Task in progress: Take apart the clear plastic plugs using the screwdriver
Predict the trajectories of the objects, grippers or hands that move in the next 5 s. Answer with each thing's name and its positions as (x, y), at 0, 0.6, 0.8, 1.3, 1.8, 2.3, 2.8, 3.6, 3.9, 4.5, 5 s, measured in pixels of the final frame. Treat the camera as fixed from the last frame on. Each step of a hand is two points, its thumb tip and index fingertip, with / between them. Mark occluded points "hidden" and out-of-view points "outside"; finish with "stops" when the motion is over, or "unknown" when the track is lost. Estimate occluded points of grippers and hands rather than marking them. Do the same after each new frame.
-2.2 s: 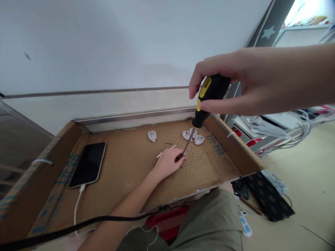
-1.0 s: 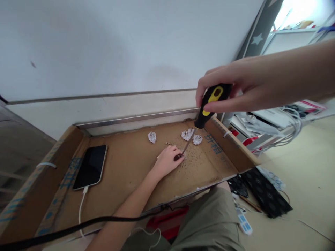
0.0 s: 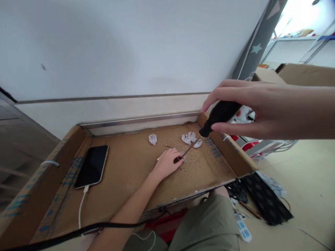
black and yellow screwdriver: (208, 128) (208, 127) (212, 126) (207, 149) (193, 155) (193, 151) stops
left hand: (183, 160)/(182, 161) (183, 159)/(182, 160) (183, 160)/(182, 159) (182, 160)/(182, 160) (175, 151)/(177, 148) (160, 149)/(162, 150) (157, 150)/(160, 149) (160, 148)/(160, 149) (167, 149)/(167, 147) (184, 158)/(183, 157) (184, 159)/(183, 158)
right hand: (242, 103)/(225, 104) (235, 112)/(229, 105) (234, 106)/(232, 104) (221, 158)/(220, 151) (198, 161)/(198, 154) (194, 154)/(197, 150) stops

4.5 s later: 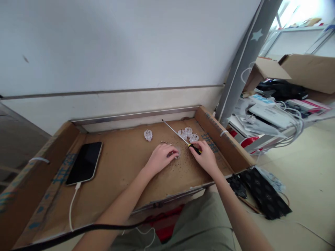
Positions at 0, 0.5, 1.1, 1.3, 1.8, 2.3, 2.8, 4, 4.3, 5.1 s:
black and yellow screwdriver: (190, 145) (190, 145) (189, 147) (189, 147) (180, 143) (180, 143) (180, 143) (214, 108) (218, 123) (205, 125)
right hand: (191, 148)/(194, 145) (191, 148)/(194, 145) (190, 149)/(192, 145) (189, 150)/(192, 146) (183, 155)/(181, 151) (178, 155)/(180, 152) (178, 155)/(181, 152) (233, 71)/(235, 79) (253, 65)/(247, 82) (220, 79)/(222, 93)

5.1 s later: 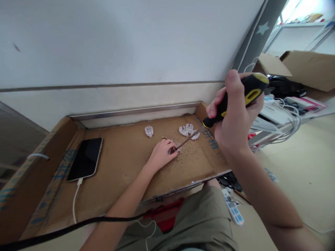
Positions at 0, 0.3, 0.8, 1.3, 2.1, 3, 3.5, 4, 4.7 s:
black and yellow screwdriver: (212, 120) (211, 119) (211, 119) (210, 118) (209, 117) (185, 108) (193, 111) (191, 110) (185, 110)
right hand: (233, 71)/(232, 86) (229, 71)/(230, 86) (230, 72)/(231, 85) (226, 74)/(229, 83) (224, 69)/(227, 82) (176, 90)/(179, 75) (185, 94)/(211, 74) (182, 98)/(196, 83) (180, 104)/(185, 84)

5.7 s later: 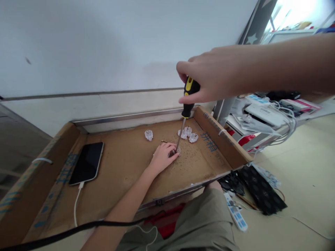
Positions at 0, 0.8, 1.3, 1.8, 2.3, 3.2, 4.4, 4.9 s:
black and yellow screwdriver: hidden (188, 115) (185, 117) (187, 113) (205, 119) (203, 116) (193, 111) (192, 110)

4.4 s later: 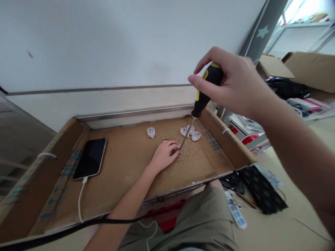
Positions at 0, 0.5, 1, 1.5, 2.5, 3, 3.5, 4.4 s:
right hand: (193, 79)/(199, 77) (193, 97)/(203, 80) (206, 101)/(195, 86) unknown

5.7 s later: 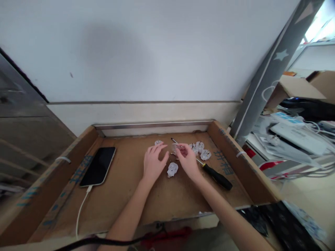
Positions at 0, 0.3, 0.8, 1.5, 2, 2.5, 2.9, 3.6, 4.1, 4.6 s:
left hand: (168, 154)/(168, 148) (170, 156)/(171, 152) (167, 150)/(168, 148) (169, 152)/(170, 151) (171, 152)/(172, 151) (170, 152)/(171, 149) (172, 153)/(174, 150) (166, 163)/(166, 164) (166, 152)/(167, 150) (166, 152)/(165, 150)
right hand: (179, 148)/(178, 146) (181, 147)/(181, 146) (182, 148)/(181, 146) (178, 149)/(177, 148) (179, 149)/(179, 147) (177, 150)/(176, 148) (177, 150)/(176, 148) (181, 148)/(179, 146) (176, 152)/(174, 147) (175, 155)/(173, 147)

